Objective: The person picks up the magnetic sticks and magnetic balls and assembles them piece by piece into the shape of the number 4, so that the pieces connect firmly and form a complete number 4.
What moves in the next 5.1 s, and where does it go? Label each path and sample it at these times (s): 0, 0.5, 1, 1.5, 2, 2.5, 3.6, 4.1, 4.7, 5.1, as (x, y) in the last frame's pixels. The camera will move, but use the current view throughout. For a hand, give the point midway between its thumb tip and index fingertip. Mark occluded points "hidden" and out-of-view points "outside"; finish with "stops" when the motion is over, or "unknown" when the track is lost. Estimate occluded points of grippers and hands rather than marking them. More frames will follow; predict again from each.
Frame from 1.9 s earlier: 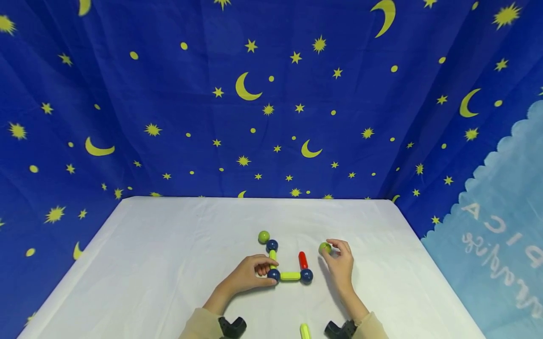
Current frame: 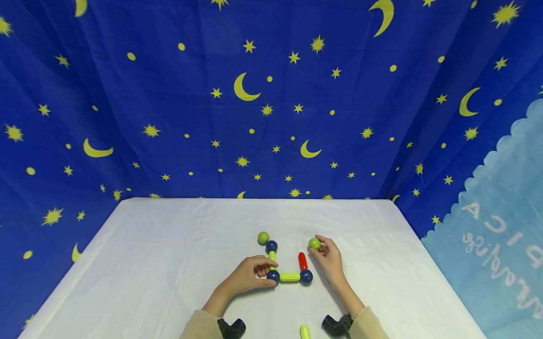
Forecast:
green magnetic ball: (314, 245) (307, 245) (306, 244) (306, 244) stops
right hand: (311, 244) (303, 244) (303, 244) (302, 244) (300, 246) (300, 245) (300, 245) (305, 244) (317, 261) (314, 280)

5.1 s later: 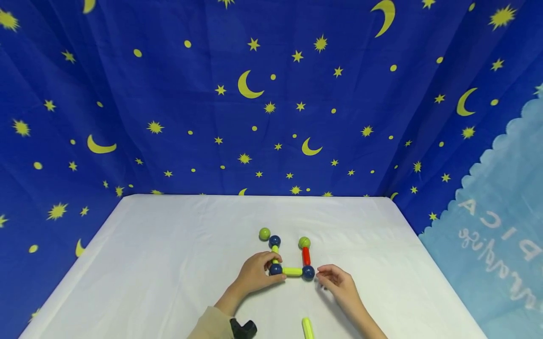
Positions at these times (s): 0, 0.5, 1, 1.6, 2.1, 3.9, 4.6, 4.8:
lime green magnetic stick: (308, 329) (308, 329) (308, 329) (308, 327) (308, 326) (310, 289) stops
right hand: (316, 275) (312, 299) (307, 319) (304, 328) (303, 325) (303, 292) (305, 282) (304, 272)

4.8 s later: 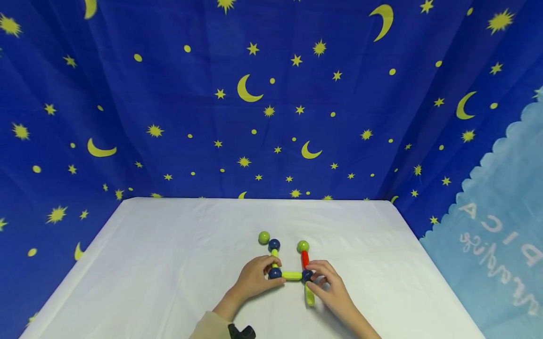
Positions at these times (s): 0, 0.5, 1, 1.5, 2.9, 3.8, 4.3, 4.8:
green magnetic ball: (264, 237) (264, 237) (264, 237) (264, 237) (264, 238) (268, 237) (276, 248) (289, 259)
right hand: (304, 276) (291, 261) (278, 245) (267, 233) (260, 236) (263, 236) (271, 246) (282, 259)

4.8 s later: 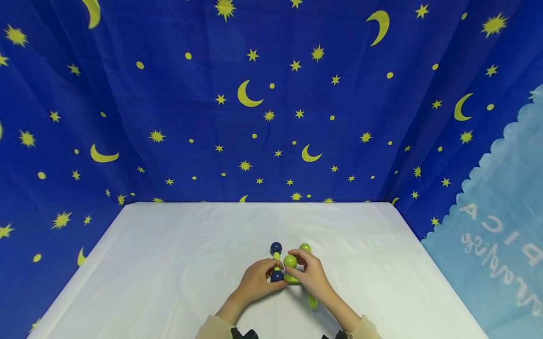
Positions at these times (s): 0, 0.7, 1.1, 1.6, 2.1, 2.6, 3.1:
green magnetic ball: (290, 262) (313, 283) (324, 302) (323, 317) (319, 318) (317, 316) hidden
right hand: (284, 261) (307, 283) (316, 299) (316, 316) (311, 316) (309, 315) unknown

